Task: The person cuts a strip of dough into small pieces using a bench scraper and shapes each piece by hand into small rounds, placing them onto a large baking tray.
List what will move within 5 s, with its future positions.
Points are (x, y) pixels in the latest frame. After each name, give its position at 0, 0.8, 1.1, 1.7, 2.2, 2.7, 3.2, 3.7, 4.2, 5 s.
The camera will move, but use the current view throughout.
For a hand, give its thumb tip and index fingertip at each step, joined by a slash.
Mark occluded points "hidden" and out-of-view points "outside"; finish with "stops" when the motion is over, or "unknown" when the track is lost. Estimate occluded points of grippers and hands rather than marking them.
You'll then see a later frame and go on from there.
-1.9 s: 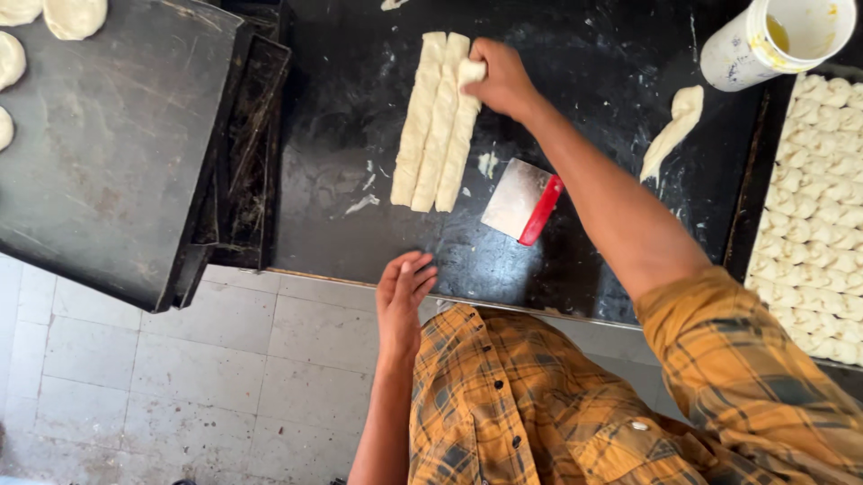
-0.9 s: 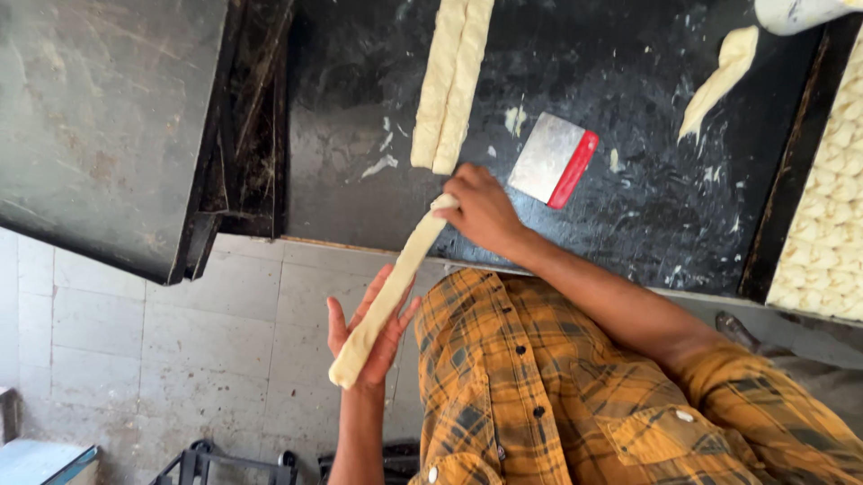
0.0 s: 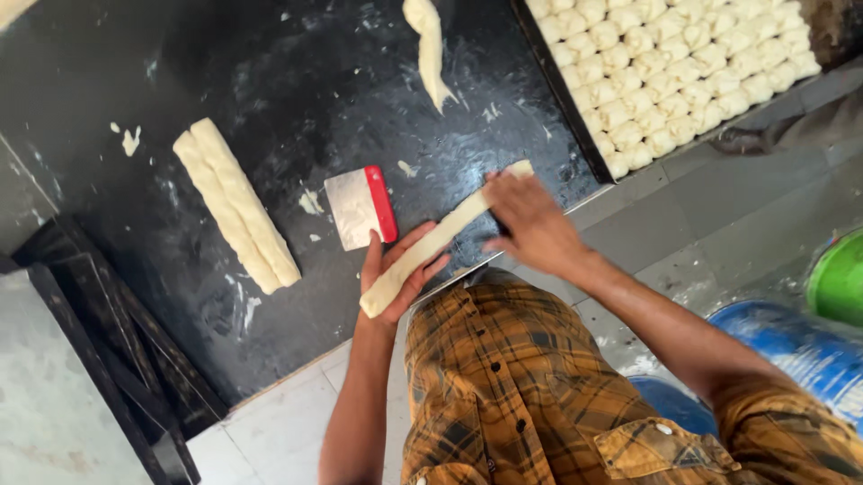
bench scraper with red handle: (360, 207) (360, 207) (360, 207) (360, 207) (360, 207) (360, 207) (341, 205) (537, 157) (483, 184) (429, 222)
long dough strip: (442, 236) (439, 231) (440, 223) (434, 231) (415, 248) (436, 237) (439, 229) (425, 234) (423, 238) (415, 245)
left hand: (368, 226)/(432, 222) (321, 266)/(373, 264) (334, 297)/(342, 280) (313, 318)/(308, 302) (301, 319)/(304, 309) (304, 312)/(304, 308) (310, 317)/(302, 310) (302, 311)/(300, 309) (301, 312)/(299, 311) (305, 318)/(302, 312)
right hand: (488, 239)/(493, 183) (417, 319)/(420, 239) (394, 338)/(391, 259) (340, 380)/(328, 308) (363, 261)/(379, 203) (512, 167)/(541, 111) (338, 214)/(369, 168) (547, 170)/(566, 146) (502, 184)/(511, 161) (454, 215)/(461, 192)

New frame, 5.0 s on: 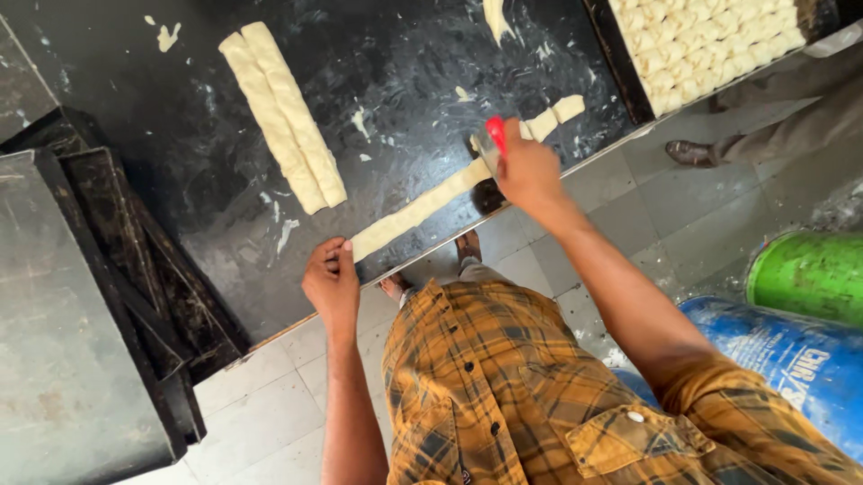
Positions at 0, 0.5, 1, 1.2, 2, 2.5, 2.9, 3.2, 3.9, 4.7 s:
bench scraper with red handle: (489, 144) (460, 159) (426, 151) (414, 183) (365, 218) (443, 116) stops
long dough strip: (452, 189) (416, 221) (398, 225) (388, 231) (365, 241) hidden hidden hidden hidden hidden
small dough piece: hidden hidden hidden hidden hidden (353, 252) (402, 215) (430, 156) (509, 116) (494, 139)
left hand: (346, 246)/(340, 243) (349, 247)/(344, 245) (350, 247)/(346, 244) (351, 250)/(347, 245) (364, 252)/(352, 246) (350, 254)/(349, 237) (403, 216)/(394, 200) (435, 156)/(426, 140) (508, 122)/(500, 98) (494, 149)/(498, 126)
right hand: (503, 149)/(515, 122) (471, 155)/(484, 129) (442, 161)/(452, 135) (437, 192)/(448, 166) (391, 226)/(399, 199) (450, 114)/(462, 93) (495, 39)/(490, 34) (504, 59)/(493, 50) (539, 85)/(532, 69) (526, 121)/(493, 110)

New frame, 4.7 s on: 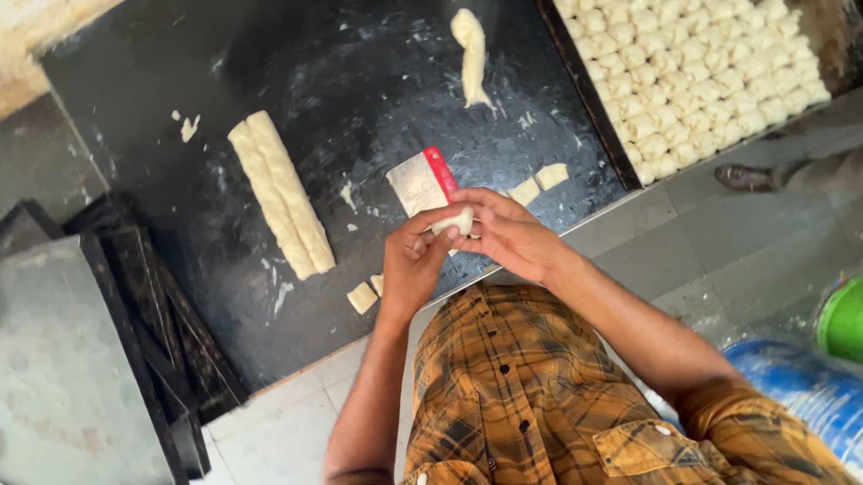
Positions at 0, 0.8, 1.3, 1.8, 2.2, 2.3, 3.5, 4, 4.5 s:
small dough piece: (454, 222) (257, 470) outside outside outside outside outside hidden hidden
left hand: (455, 231)/(460, 208) (258, 461)/(259, 443) outside outside outside outside outside outside outside
right hand: (481, 209)/(454, 195) (254, 483)/outside outside outside outside outside outside outside outside

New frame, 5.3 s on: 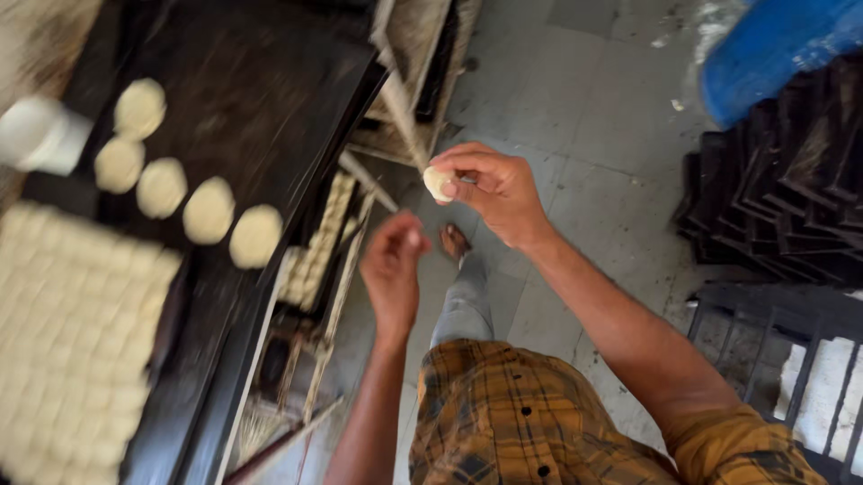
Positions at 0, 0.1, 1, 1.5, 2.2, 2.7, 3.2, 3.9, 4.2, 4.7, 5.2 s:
small dough piece: (440, 182) (458, 104) outside outside outside hidden hidden hidden hidden hidden hidden
left hand: (420, 228)/(415, 211) (435, 129)/(423, 104) outside outside outside outside outside outside outside outside outside
right hand: (447, 178)/(435, 162) (468, 110)/(459, 90) outside outside outside outside outside outside outside outside outside

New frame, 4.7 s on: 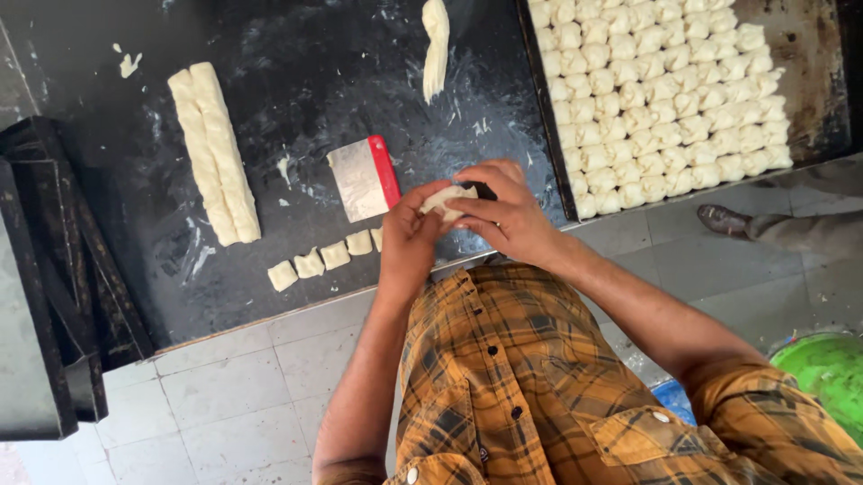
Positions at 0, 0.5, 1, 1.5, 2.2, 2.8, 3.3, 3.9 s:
small dough piece: (446, 201) (421, 227) (441, 228) (562, 181) outside hidden hidden hidden
small dough piece: (463, 200) (463, 200) (463, 200) (463, 200) (463, 200) (424, 230) (329, 237) (366, 187)
left hand: (439, 206)/(448, 180) (426, 239)/(427, 216) (428, 230)/(449, 208) (547, 184)/(547, 152) (415, 191)/(418, 177) (409, 220)/(419, 209) (327, 235)/(330, 214) (367, 189)/(373, 170)
right hand: (458, 221)/(452, 207) (437, 226)/(427, 210) (439, 253)/(444, 230) (565, 195)/(552, 166) (736, 19)/outside (431, 226)/(429, 208) (427, 86)/(425, 80) (395, 190)/(383, 172)

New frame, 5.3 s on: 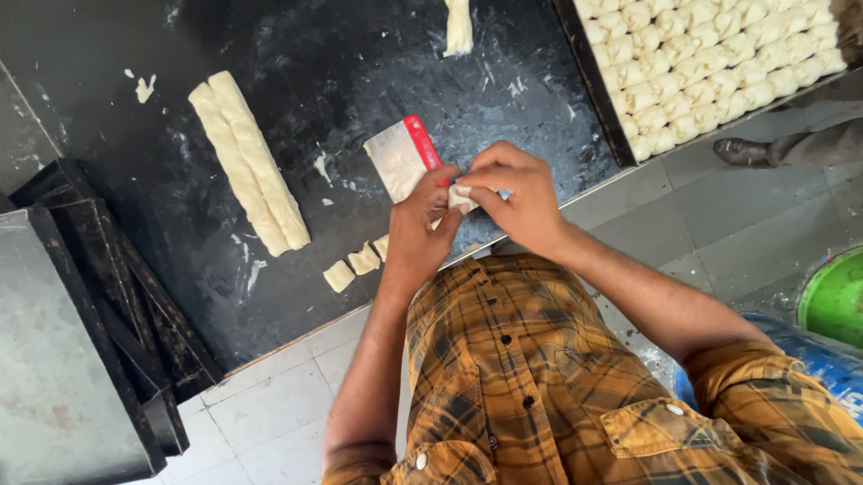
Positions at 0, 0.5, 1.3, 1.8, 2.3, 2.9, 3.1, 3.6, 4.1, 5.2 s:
small dough piece: (461, 198) (513, 173) hidden hidden hidden hidden hidden hidden hidden hidden
small dough piece: hidden hidden hidden (484, 185) (401, 209) (378, 189) (419, 163) (464, 180) (425, 228) (535, 162)
left hand: (463, 205)/(463, 187) (501, 187)/(513, 157) (506, 156)/(505, 146) (400, 191)/(405, 182) (411, 213)/(415, 202) (391, 192)/(383, 179) (422, 167)/(414, 153) (470, 191)/(448, 155) (425, 226)/(436, 205) (507, 167)/(522, 149)
right hand: (471, 194)/(463, 188) (514, 172)/(504, 130) unknown

